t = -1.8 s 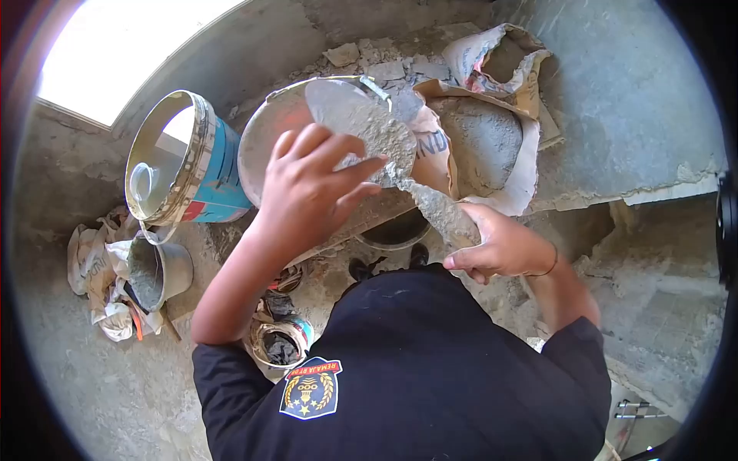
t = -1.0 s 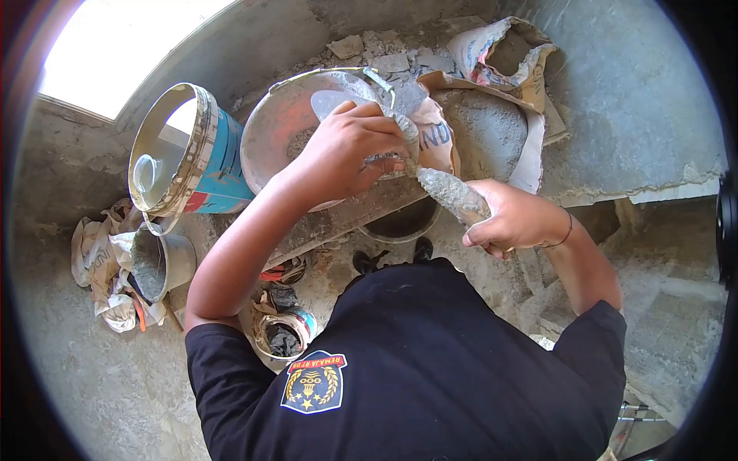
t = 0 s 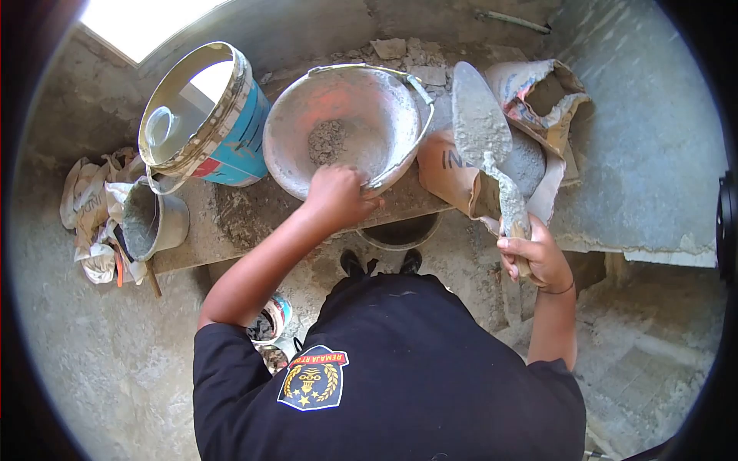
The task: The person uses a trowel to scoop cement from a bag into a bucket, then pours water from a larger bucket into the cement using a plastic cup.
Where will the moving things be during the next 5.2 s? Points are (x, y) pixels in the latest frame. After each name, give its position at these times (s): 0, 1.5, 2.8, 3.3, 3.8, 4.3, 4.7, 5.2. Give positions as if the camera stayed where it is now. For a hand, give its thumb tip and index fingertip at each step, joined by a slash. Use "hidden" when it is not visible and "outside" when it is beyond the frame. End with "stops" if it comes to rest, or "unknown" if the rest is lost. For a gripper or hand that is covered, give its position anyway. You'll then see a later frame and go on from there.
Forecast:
cement-crusted trowel: (491, 167) (431, 181) (426, 160) (470, 142) (440, 129) (446, 170) (431, 127) (432, 140)
cement-stained orange bucket: (343, 133) (259, 165) (270, 179) (297, 186) (299, 189) (302, 189) (311, 185) (323, 182)
left hand: (371, 204)/(360, 186) (301, 224)/(294, 218) (322, 238)/(312, 230) (332, 253)/(327, 251) (320, 254)/(315, 251) (315, 255)/(310, 253) (313, 253)/(309, 248) (317, 251)/(316, 243)
right hand: (501, 244)/(500, 227) (424, 208)/(429, 201) (428, 230)/(437, 219) (456, 192)/(461, 193) (453, 182)/(456, 184) (441, 203)/(443, 203) (451, 180)/(454, 179) (439, 206)/(445, 198)

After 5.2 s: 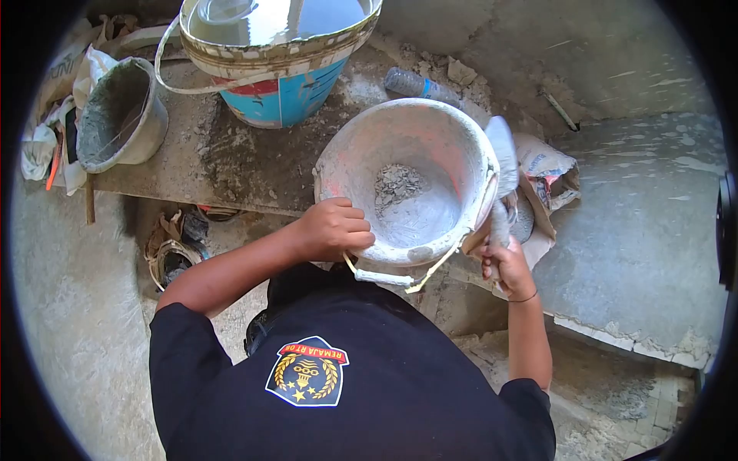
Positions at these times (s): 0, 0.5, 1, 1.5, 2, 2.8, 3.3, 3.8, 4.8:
cement-crusted trowel: (502, 194) (502, 213) (491, 233) (477, 230) (521, 231) (483, 229) (546, 251) (498, 218) (493, 207)
cement-stained orange bucket: (406, 184) (435, 165) (413, 167) (392, 179) (388, 180) (384, 177) (386, 179) (392, 181) (384, 186)
left hand: (355, 248)/(363, 241) (365, 241)/(392, 196) (410, 244)/(404, 229) (358, 257)/(375, 247) (348, 258)/(367, 247) (343, 252)/(357, 242) (346, 254)/(357, 245) (347, 255)/(360, 246) (326, 252)/(340, 247)
right hand: (484, 248)/(488, 242) (469, 258)/(473, 254) (466, 291)/(469, 279) (462, 283)/(465, 272) (474, 272)/(475, 261) (458, 279)/(459, 268) (493, 260)/(497, 253) (472, 266)/(473, 261) (468, 256)/(467, 255)

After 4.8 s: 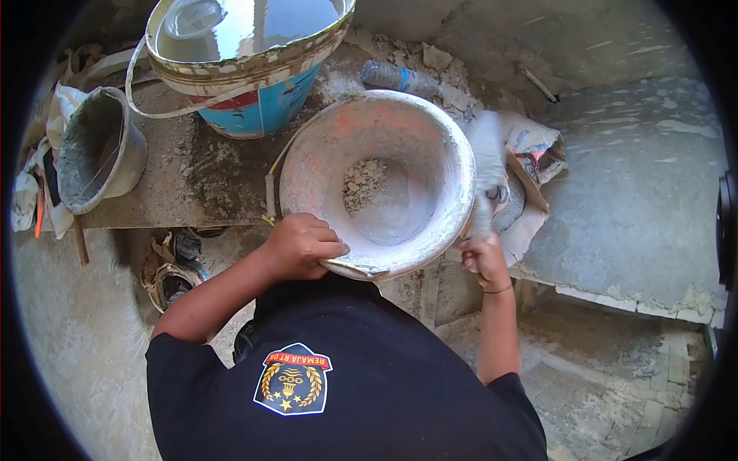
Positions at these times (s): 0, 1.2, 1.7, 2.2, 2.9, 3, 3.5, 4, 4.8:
cement-crusted trowel: (485, 190) (501, 217) (509, 209) (477, 203) (466, 210) (494, 199) (481, 200) (506, 191) (456, 191)
cement-stained orange bucket: (377, 184) (371, 165) (373, 159) (373, 158) (371, 160) (369, 161) (366, 163) (368, 171) (355, 173)
left hand: (329, 258)/(342, 251) (354, 250)/(360, 242) (366, 245)/(365, 238) (364, 244)/(364, 237) (360, 246)/(359, 239) (357, 246)/(357, 240) (350, 249)/(354, 242) (348, 256)/(351, 249) (314, 259)/(324, 247)
right hand: (467, 241)/(466, 240) (448, 257)/(449, 254) (467, 247)/(466, 251) (440, 243)/(442, 244) (429, 249)/(428, 251) (456, 240)/(455, 242) (463, 231)/(461, 232) (463, 224)/(459, 225) (450, 229)/(449, 233)

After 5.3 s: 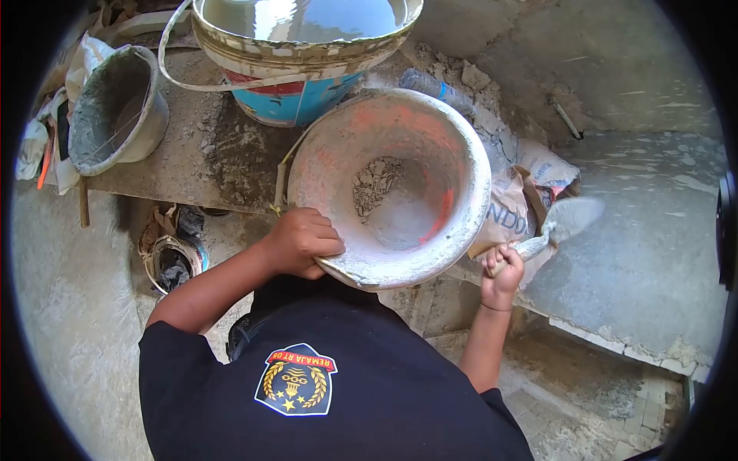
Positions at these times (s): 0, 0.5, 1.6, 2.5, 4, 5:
cement-crusted trowel: (547, 234) (495, 216) (524, 233) (460, 290) (496, 224) (528, 237)
cement-stained orange bucket: (389, 189) (391, 190) (389, 182) (446, 193) (382, 177) (396, 200)
left hand: (324, 262)/(336, 250) (320, 255)/(327, 245) (316, 249)/(327, 235) (357, 204)/(371, 200) (347, 250)/(341, 243) (343, 272)/(343, 271)
right hand: (505, 247)/(506, 241) (458, 256)/(460, 256) (474, 254)/(476, 255) (434, 298)/(436, 292) (460, 272)/(458, 270) (487, 263)/(486, 260)

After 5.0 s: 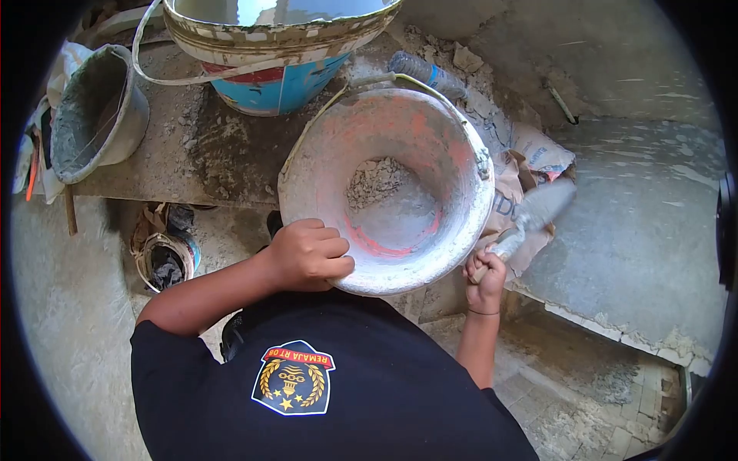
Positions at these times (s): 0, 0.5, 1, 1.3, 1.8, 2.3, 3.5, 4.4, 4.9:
cement-crusted trowel: (525, 225) (491, 223) (537, 232) (534, 224) (497, 206) (483, 216) (501, 241) (485, 255) (490, 240)
cement-stained orange bucket: (386, 190) (380, 188) (377, 189) (377, 187) (375, 187) (380, 190) (376, 177) (432, 187) (424, 177)
left hand: (333, 268)/(333, 267) (324, 265)/(321, 261) (317, 265)/(312, 261) (316, 264)/(308, 259) (314, 264)/(303, 255) (320, 265)/(312, 260) (317, 256)/(309, 249) (358, 232)/(366, 229) (342, 226)/(355, 223)
right hand: (483, 252)/(482, 249) (449, 266)/(451, 259) (473, 246)/(476, 242) (475, 247)/(477, 244) (454, 253)/(458, 250) (443, 266)/(444, 267) (438, 260)/(440, 260) (433, 276)/(436, 281) (451, 264)/(452, 262)

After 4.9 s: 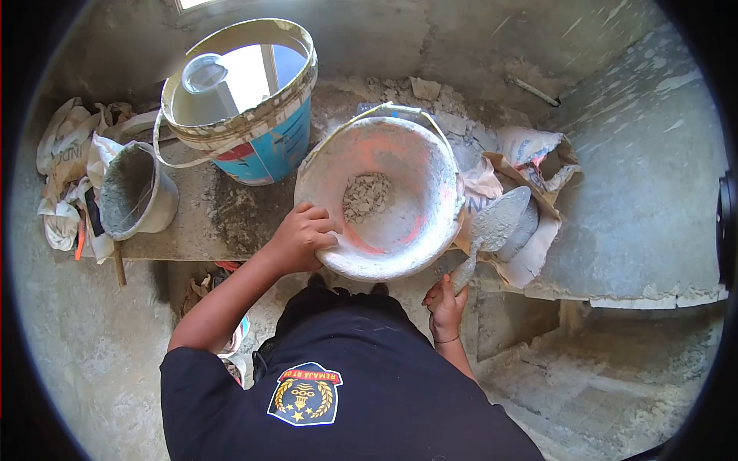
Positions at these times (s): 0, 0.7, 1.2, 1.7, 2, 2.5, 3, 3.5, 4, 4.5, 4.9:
cement-crusted trowel: (479, 242) (446, 249) (469, 234) (527, 236) (516, 243) (452, 224) (506, 210) (439, 214) (531, 212) (499, 222) (443, 229)
cement-stained orange bucket: (379, 197) (364, 196) (352, 196) (348, 192) (343, 191) (341, 187) (343, 196) (335, 191) (339, 197) stops
left hand: (321, 253)/(327, 247) (357, 270)/(355, 261) (346, 273)/(351, 264) (341, 267)/(344, 261) (339, 265)/(340, 258) (335, 266)/(339, 257) (328, 276)/(333, 267) (323, 274)/(328, 264) (325, 278)/(324, 270) (331, 277)/(328, 271) (332, 280)/(330, 272)
right hand: (443, 275)/(448, 274) (427, 279)/(429, 277) (439, 276)/(442, 276) (471, 254)/(481, 251) (470, 257)/(474, 256) (426, 273)/(427, 267) (471, 237)/(473, 233) (411, 267)/(413, 261) (491, 238)/(498, 231) (463, 252)/(466, 247) (418, 270)/(426, 263)

